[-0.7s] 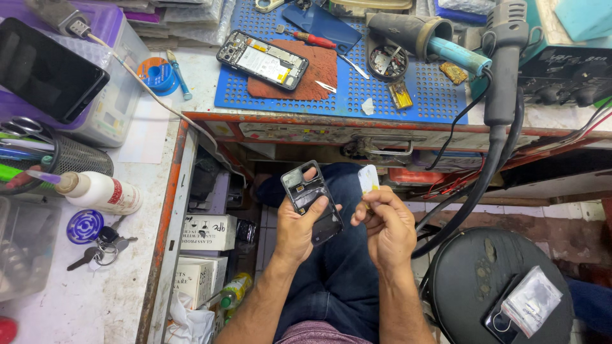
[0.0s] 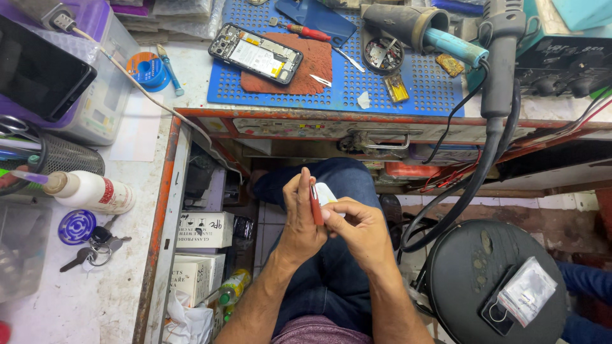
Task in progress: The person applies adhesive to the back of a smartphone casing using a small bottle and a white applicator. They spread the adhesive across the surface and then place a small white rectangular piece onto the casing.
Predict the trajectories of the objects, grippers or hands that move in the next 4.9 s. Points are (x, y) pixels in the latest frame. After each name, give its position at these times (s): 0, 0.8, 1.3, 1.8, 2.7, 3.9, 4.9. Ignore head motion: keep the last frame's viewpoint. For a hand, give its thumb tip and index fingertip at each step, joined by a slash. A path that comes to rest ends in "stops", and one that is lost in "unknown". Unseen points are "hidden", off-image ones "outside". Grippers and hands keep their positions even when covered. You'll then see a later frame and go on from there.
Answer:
smartphone back casing: (316, 204) (311, 209) (310, 212) (310, 213) (307, 214) (306, 215) (308, 219)
left hand: (329, 208)/(303, 172) (340, 223)/(303, 177) (341, 225)/(302, 180) (342, 225)/(302, 181) (341, 225)/(301, 183) (338, 224)/(301, 182) (337, 220)/(302, 186)
right hand: (324, 213)/(318, 212) (325, 220)/(325, 219) (324, 223)/(322, 223) (324, 224)/(324, 222) (323, 225)/(323, 223) (323, 223)/(323, 223) (317, 221)/(318, 224)

